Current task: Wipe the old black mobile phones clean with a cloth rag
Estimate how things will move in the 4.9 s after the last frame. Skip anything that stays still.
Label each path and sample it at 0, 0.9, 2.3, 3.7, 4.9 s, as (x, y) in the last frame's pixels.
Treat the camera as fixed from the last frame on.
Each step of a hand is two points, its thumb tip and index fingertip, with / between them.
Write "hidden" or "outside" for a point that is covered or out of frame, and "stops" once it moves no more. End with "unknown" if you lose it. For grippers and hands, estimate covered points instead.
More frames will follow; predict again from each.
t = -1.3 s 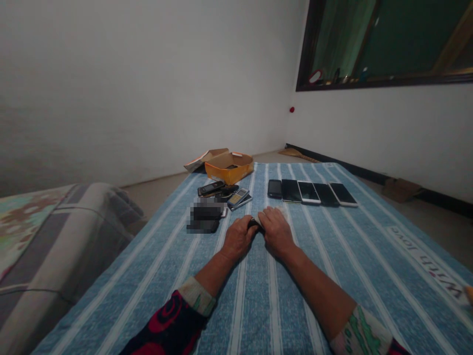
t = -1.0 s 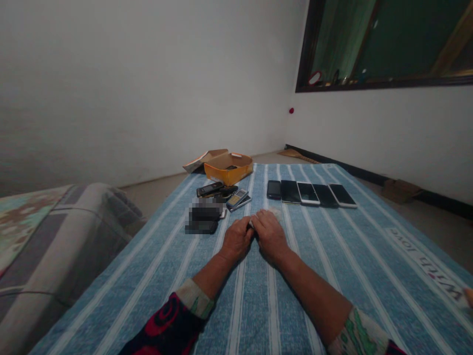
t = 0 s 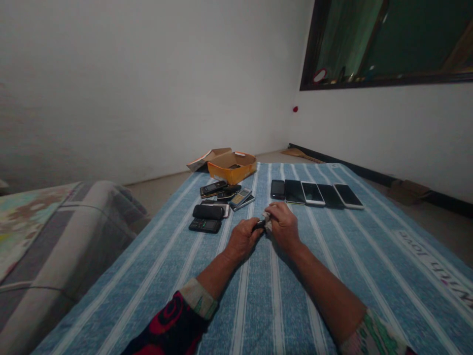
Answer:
small white cloth rag: (268, 223) hidden (269, 218) (259, 218) (256, 223)
left hand: (260, 230)/(262, 228) (260, 229)/(262, 227) (260, 229)/(262, 226) (256, 226)/(258, 222) (256, 230)/(252, 227)
right hand: (273, 213)/(263, 212) (273, 227)/(261, 217) (272, 224)/(262, 218) (268, 227)/(256, 214) (263, 234)/(251, 223)

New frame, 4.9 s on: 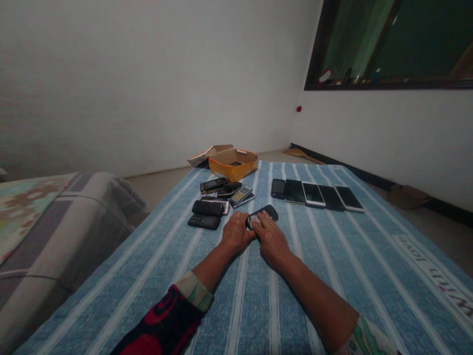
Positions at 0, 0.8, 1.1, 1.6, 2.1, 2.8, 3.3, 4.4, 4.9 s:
small white cloth rag: (255, 221) (253, 220) (254, 219) (263, 218) (256, 223) (262, 214) (259, 217) (256, 217) (265, 214)
right hand: (262, 233)/(251, 221) (259, 231)/(249, 220) (259, 230)/(250, 218) (264, 224)/(261, 222) (263, 237)/(252, 224) (263, 223)/(257, 215) (262, 223)/(257, 215) (259, 223)/(253, 216) (275, 219)/(263, 210)

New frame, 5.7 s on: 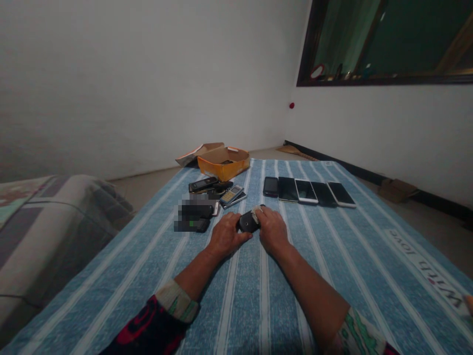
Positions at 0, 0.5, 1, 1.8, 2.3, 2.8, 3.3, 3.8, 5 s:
small white cloth rag: (256, 215) (242, 222) (243, 220) stops
left hand: (249, 235)/(243, 225) (247, 230)/(243, 225) (244, 229)/(242, 225) (244, 230)/(241, 225) (244, 228)/(241, 224) stops
right hand: (260, 221)/(252, 212) (248, 227)/(242, 221) (246, 224)/(240, 219) stops

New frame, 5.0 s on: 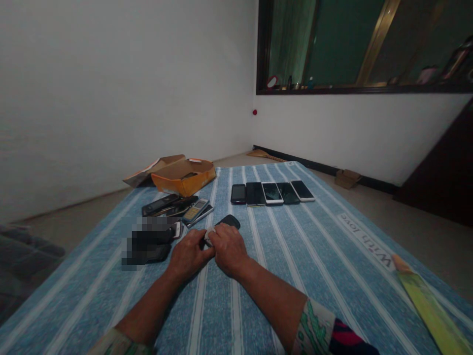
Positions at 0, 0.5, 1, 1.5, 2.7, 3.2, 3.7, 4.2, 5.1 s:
black mobile phone: (222, 229) (222, 228) (223, 229) (222, 229) (222, 229) (222, 230) (219, 234) stops
small white cloth rag: (209, 237) (208, 237) (209, 236) (209, 236) (207, 237) (213, 235) (221, 228) stops
right hand: (212, 241)/(209, 238) (212, 241)/(208, 238) (211, 241)/(208, 239) (211, 241)/(208, 239) (210, 243)/(206, 240) (217, 243)/(211, 236) (223, 237)/(215, 229) (218, 230)/(214, 229) (224, 231)/(216, 227)

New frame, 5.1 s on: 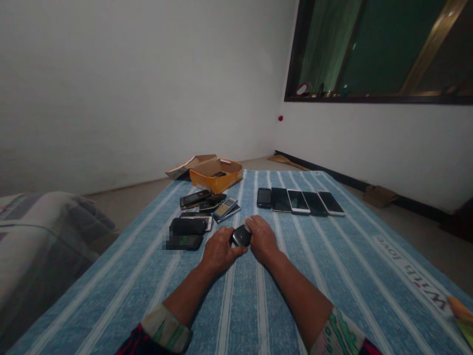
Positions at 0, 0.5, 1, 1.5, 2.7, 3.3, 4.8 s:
small white cloth rag: (248, 227) (246, 226) (240, 230) (237, 230) (238, 234) (253, 221) (245, 230)
left hand: (242, 247)/(237, 238) (242, 246)/(239, 236) (242, 245)/(240, 235) (239, 244)/(238, 238) (239, 244)/(236, 242) (242, 248)/(238, 236) (240, 241)/(243, 227)
right hand: (250, 230)/(243, 224) (249, 225)/(243, 226) (243, 229)/(240, 232) (241, 236)/(234, 228) (242, 241)/(234, 232) (259, 224)/(248, 216) (248, 230)/(246, 233)

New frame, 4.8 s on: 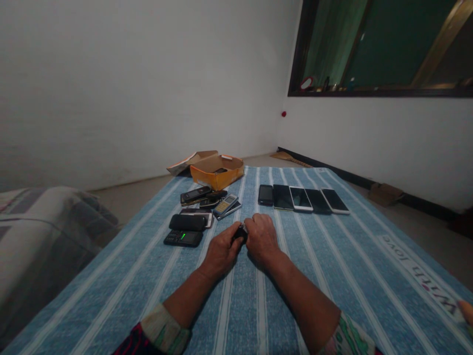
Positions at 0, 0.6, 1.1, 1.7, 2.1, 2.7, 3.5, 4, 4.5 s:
small white cloth rag: (245, 227) (240, 229) (241, 230) (240, 230) (247, 225) (246, 225) (255, 221) (258, 219) (250, 222)
left hand: (240, 238)/(243, 224) (241, 240)/(240, 221) (241, 238)/(244, 224) (241, 238)/(241, 235) (242, 237)/(240, 228) (242, 237)/(238, 221) stops
right hand: (248, 228)/(246, 230) (241, 228)/(239, 230) (246, 228)/(240, 231) (243, 227)/(240, 232) (251, 223)/(248, 227) (250, 223)/(247, 227) (257, 220)/(252, 223) (262, 219)/(254, 218) (249, 224)/(245, 224)

